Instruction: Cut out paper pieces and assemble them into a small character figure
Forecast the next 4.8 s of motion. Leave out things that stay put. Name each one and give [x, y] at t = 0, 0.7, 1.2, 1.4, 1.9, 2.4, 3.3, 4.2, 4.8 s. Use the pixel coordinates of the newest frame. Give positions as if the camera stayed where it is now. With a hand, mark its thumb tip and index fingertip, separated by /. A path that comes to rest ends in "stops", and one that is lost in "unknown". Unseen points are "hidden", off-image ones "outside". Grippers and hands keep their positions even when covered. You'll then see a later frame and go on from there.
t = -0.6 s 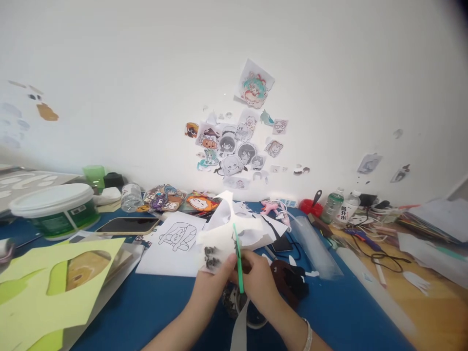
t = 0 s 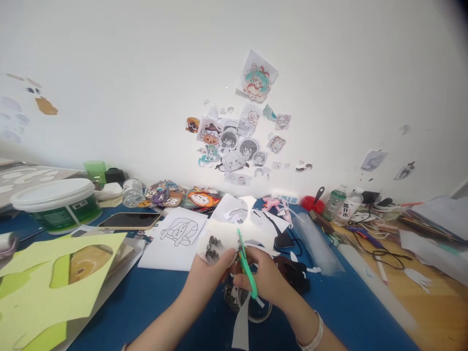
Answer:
paper face cutout with dark eyes: [220, 246] [218, 240] [218, 242] [217, 241] [220, 242] [222, 263] [225, 263] [230, 269] [228, 279]
white paper sheet remnant with cut edges: [256, 228] [257, 227] [257, 229] [255, 227] [253, 225] [248, 223] [247, 224] [246, 223] [247, 227]
left hand: [236, 247]/[227, 262] [236, 246]/[226, 262] [236, 249]/[229, 265] [234, 246]/[226, 262] [238, 248]/[227, 265] [222, 235]/[226, 240] [232, 243]/[230, 249] [235, 246]/[235, 251] [236, 248]/[231, 262]
right hand: [232, 282]/[233, 265] [234, 287]/[234, 270] [235, 284]/[232, 271] [230, 283]/[232, 268] [234, 280]/[230, 271] [245, 290]/[243, 277] [240, 287]/[229, 269] [231, 275]/[228, 260] [229, 281]/[225, 270]

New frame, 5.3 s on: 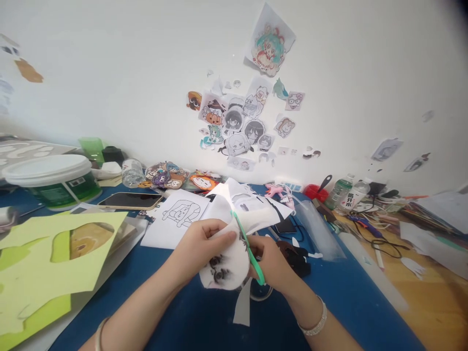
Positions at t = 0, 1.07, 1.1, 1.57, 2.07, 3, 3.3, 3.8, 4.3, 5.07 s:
green-handled scissors: [249, 250] [243, 257] [243, 257] [252, 232] [239, 246] [244, 245] [242, 250] [244, 247] stops
paper face cutout with dark eyes: [226, 261] [214, 277] [214, 277] [230, 229] [210, 231] [213, 226] [211, 227] [213, 232] [216, 225] [219, 223]
white paper sheet remnant with cut edges: [250, 213] [244, 223] [244, 223] [262, 211] [252, 216] [260, 230] [280, 250] stops
left hand: [239, 233]/[234, 245] [231, 250]/[225, 263] [231, 251]/[225, 262] [229, 220]/[235, 229] [229, 229]/[218, 219] [232, 229]/[226, 229] [231, 228]/[224, 224] [233, 232]/[222, 220] [234, 230]/[231, 228] [235, 229]/[232, 240]
right hand: [233, 268]/[230, 257] [238, 282]/[240, 274] [238, 281]/[240, 274] [239, 243]/[241, 242] [219, 261]/[219, 249] [231, 261]/[231, 253] [229, 267]/[225, 252] [231, 262]/[224, 247] [233, 260]/[233, 254] [233, 267]/[237, 255]

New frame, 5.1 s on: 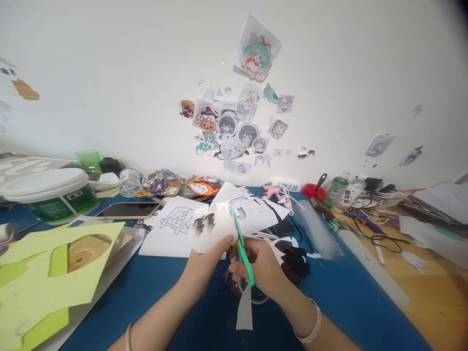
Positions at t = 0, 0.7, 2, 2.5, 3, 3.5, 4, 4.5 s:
green-handled scissors: [241, 248] [243, 249] [251, 243] [253, 241] [254, 240] [254, 240] [253, 239] [258, 230]
paper face cutout with dark eyes: [214, 228] [216, 228] [225, 231] [227, 231] [228, 232] stops
left hand: [230, 234]/[227, 244] [233, 237]/[231, 241] [242, 247]/[239, 236] [242, 247]/[244, 242] [244, 248]/[246, 244] [248, 249]/[250, 250] [251, 246]/[252, 258] [246, 245]/[246, 234]
right hand: [227, 271]/[232, 259] [228, 272]/[233, 259] [237, 257]/[236, 251] [242, 258]/[236, 247] [243, 257]/[236, 247] [239, 256]/[240, 252] [238, 252]/[241, 252] [244, 245]/[248, 240]

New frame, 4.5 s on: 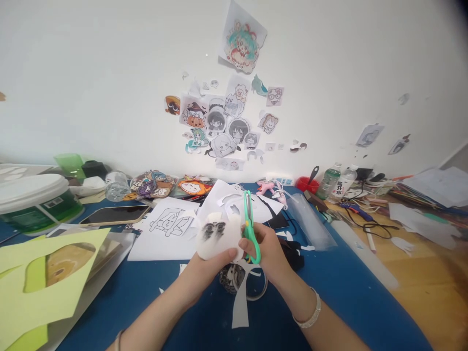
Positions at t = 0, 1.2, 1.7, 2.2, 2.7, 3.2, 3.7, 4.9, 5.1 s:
green-handled scissors: [249, 228] [237, 250] [238, 251] [238, 250] [240, 249] [243, 247] [243, 248] [246, 248] [247, 247]
paper face cutout with dark eyes: [219, 235] [211, 231] [211, 231] [213, 232] [216, 234] [218, 237] [217, 236] [218, 240] [218, 241]
left hand: [237, 245]/[238, 232] [231, 239]/[230, 238] [231, 238]/[229, 229] [233, 241]/[231, 232] [235, 244]/[232, 233] [238, 247]/[238, 254] [236, 245]/[236, 237] [241, 251]/[241, 260] [241, 254]/[242, 261]
right hand: [235, 245]/[239, 239] [227, 270]/[225, 258] [228, 273]/[225, 260] [226, 273]/[228, 262] [227, 269]/[230, 261] [228, 265]/[235, 261] [226, 274]/[233, 259] [233, 266]/[232, 259] [234, 270]/[234, 261]

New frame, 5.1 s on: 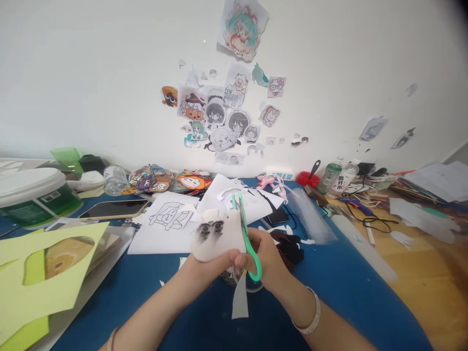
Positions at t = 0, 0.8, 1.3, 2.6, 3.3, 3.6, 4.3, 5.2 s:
green-handled scissors: [246, 241] [247, 240] [247, 239] [244, 241] [234, 237] stops
paper face cutout with dark eyes: [217, 235] [217, 238] [216, 241] [201, 222] [219, 226] [228, 222] [230, 217] [222, 209]
thin white backing paper piece: hidden hidden hidden hidden hidden hidden [250, 204] [262, 200]
left hand: [241, 248]/[241, 255] [244, 252]/[241, 260] [247, 255]/[242, 263] [221, 226]/[220, 206] [227, 235]/[209, 207] [222, 227]/[213, 217] [206, 227]/[211, 228] [198, 228]/[207, 217]
right hand: [233, 263]/[233, 254] [235, 262]/[231, 252] [235, 263]/[229, 254] [238, 255]/[240, 214] [229, 233]/[228, 242] [243, 216]/[245, 229] [259, 203]/[258, 216] [279, 196]/[273, 201]

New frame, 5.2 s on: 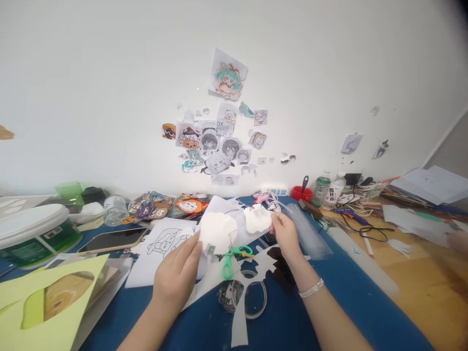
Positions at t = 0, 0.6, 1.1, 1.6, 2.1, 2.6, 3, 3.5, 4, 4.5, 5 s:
paper face cutout with dark eyes: [218, 232] [230, 238] [221, 235] [205, 223] [206, 224] [204, 223] [186, 215] [186, 215] [199, 225] [200, 234] [206, 237]
thin white backing paper piece: [257, 219] [249, 226] [249, 228] [243, 228] [241, 229] [241, 229] [241, 229] [240, 226] [237, 228] stops
left hand: [196, 253]/[205, 241] [208, 257]/[219, 252] [197, 251]/[206, 246] [200, 235]/[193, 243] [200, 235]/[194, 244] [197, 235]/[191, 243] [182, 229]/[175, 236] [182, 228]/[175, 234] [196, 235]/[189, 242] [200, 240]/[189, 232] [207, 241]/[199, 236]
right hand: [272, 214]/[268, 219] [246, 235]/[243, 237] [263, 219]/[261, 222] [256, 227]/[261, 232] [258, 226]/[256, 227] [257, 226]/[255, 231] [256, 224]/[257, 233] [258, 227]/[250, 226] [246, 239]/[238, 238] [240, 240]/[242, 247] [242, 233]/[238, 233]

